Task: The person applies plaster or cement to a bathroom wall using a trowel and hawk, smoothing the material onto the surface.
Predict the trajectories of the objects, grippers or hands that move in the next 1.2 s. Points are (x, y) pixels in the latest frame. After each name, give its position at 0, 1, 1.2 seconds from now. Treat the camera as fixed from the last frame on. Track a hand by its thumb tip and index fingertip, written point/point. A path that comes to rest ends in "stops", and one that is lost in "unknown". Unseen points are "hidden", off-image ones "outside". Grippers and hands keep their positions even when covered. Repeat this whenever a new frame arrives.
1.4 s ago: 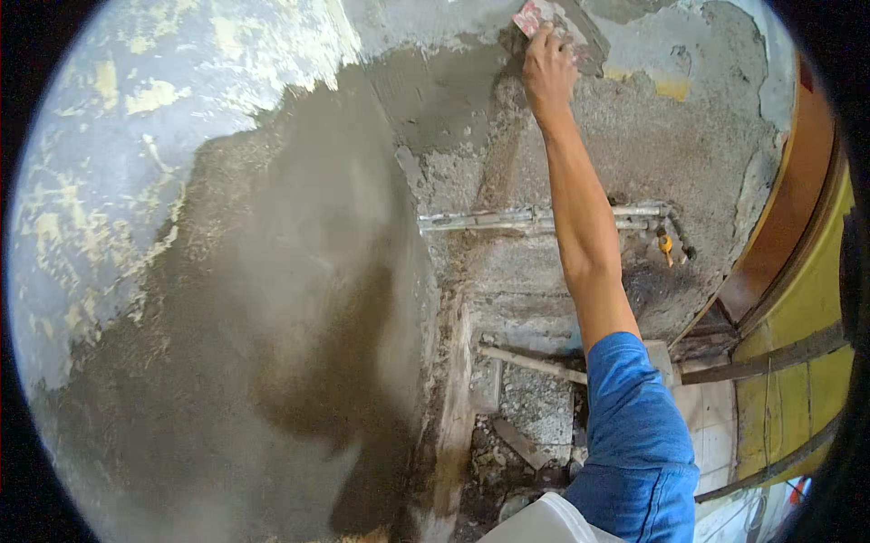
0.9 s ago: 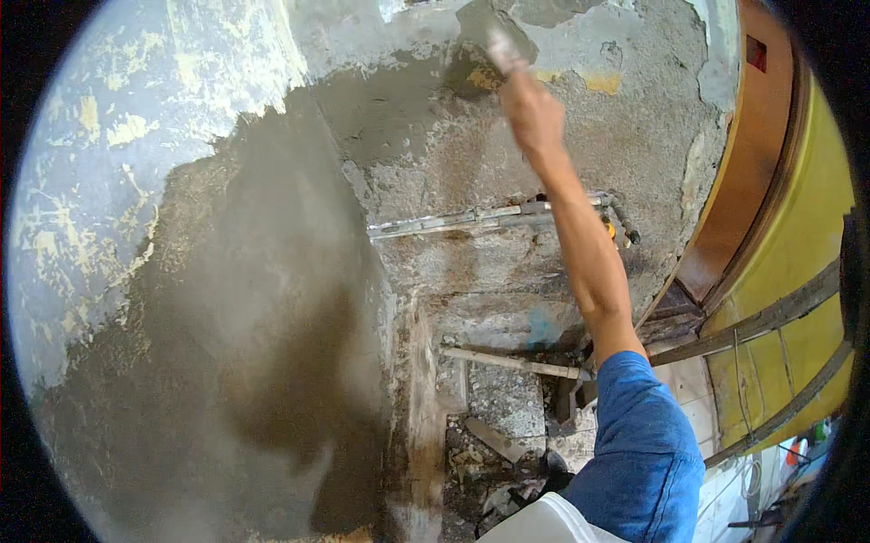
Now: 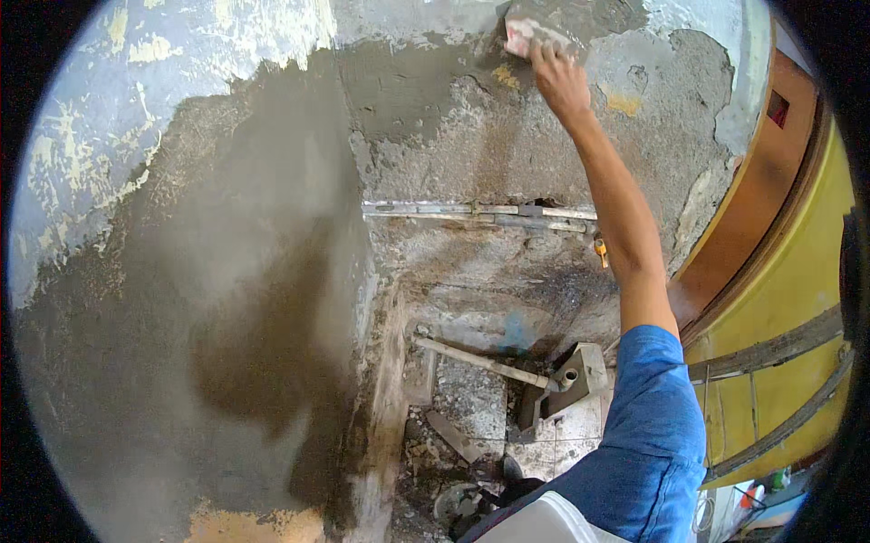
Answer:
pinkish plastering trowel (float): (534, 37) (552, 68) (563, 98)
right hand: (543, 63)/(540, 39) (572, 82)/(555, 61) (586, 118)/(572, 95)

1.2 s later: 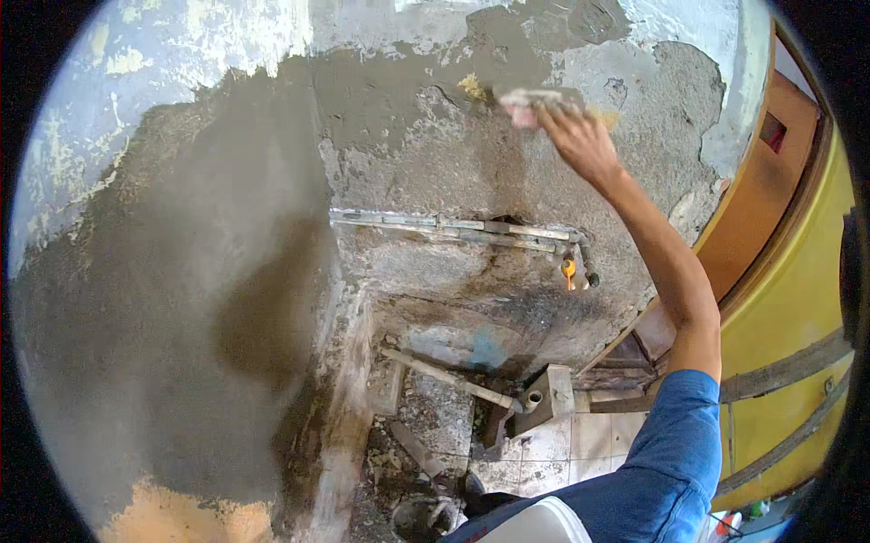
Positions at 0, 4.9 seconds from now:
pinkish plastering trowel (float): (533, 106) (356, 89)
right hand: (557, 128)/(543, 103) (391, 84)/(358, 78)

